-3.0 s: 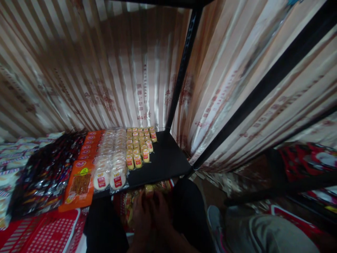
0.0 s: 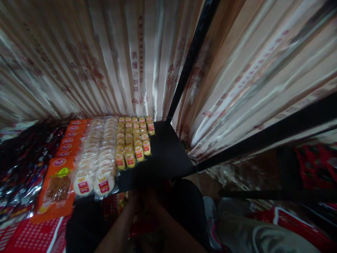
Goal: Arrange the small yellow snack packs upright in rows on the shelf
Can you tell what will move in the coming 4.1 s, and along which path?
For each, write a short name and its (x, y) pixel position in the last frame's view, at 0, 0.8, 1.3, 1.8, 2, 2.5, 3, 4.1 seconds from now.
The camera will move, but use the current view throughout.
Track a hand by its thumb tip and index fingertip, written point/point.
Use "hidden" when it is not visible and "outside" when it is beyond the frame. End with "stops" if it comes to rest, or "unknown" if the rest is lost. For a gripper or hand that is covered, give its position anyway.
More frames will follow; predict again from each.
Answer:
small yellow snack pack: hidden hidden (144, 203) (153, 184) (161, 170) (165, 127) (156, 120) (154, 120)

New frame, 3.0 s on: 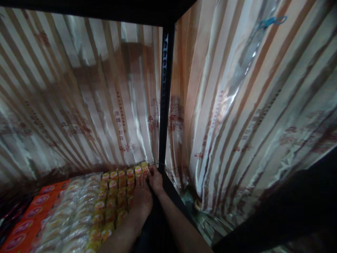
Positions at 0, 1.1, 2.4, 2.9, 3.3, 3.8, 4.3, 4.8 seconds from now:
small yellow snack pack: hidden hidden hidden hidden hidden hidden outside (155, 239)
left hand: (144, 190)/(148, 180) (144, 190)/(147, 178) outside unknown
right hand: (148, 173)/(147, 170) (151, 180)/(148, 175) unknown

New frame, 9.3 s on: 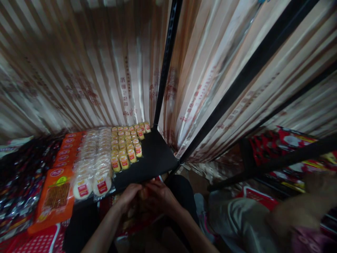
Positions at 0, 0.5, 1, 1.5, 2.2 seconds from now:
small yellow snack pack: (144, 192) (153, 166) (158, 141) (157, 127) (153, 124)
right hand: (152, 198)/(144, 186) (155, 172)/(153, 165) (158, 146)/(158, 143) (157, 131)/(159, 127) (154, 128)/(154, 127)

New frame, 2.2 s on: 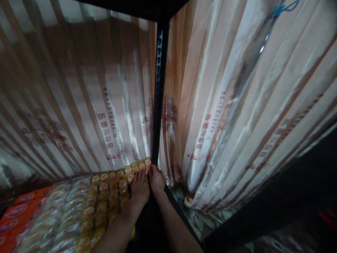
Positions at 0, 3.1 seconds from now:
left hand: (146, 181)/(147, 174) outside
right hand: (151, 171)/(151, 168) outside

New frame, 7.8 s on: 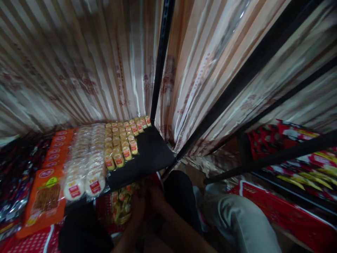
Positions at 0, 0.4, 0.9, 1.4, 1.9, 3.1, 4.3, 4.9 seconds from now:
small yellow snack pack: hidden (149, 182) (152, 156) (152, 144) (150, 130) (147, 126) stops
right hand: (148, 194)/(144, 190) (154, 190)/(150, 182) (155, 161)/(154, 159) (153, 149)/(154, 145) (153, 134)/(152, 131) (149, 131)/(148, 126) (154, 190)/(149, 188) (153, 190)/(150, 189)

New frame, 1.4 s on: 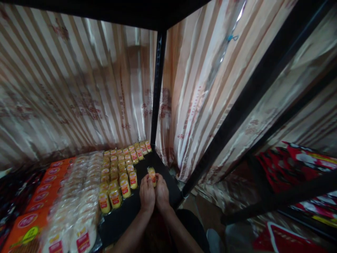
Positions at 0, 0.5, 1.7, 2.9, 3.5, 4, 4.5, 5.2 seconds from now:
small yellow snack pack: (152, 175) (150, 156) (146, 152) stops
small yellow snack pack: hidden hidden hidden hidden hidden (158, 240) (152, 211) (155, 172)
left hand: (148, 179)/(150, 175) (150, 161)/(153, 158) (146, 157)/(147, 153) unknown
right hand: (153, 181)/(154, 176) (152, 162)/(152, 158) (148, 159)/(147, 153) (157, 242)/(151, 237) (156, 242)/(152, 239) (163, 234)/(153, 231) (149, 198)/(150, 190) (154, 175)/(155, 169)

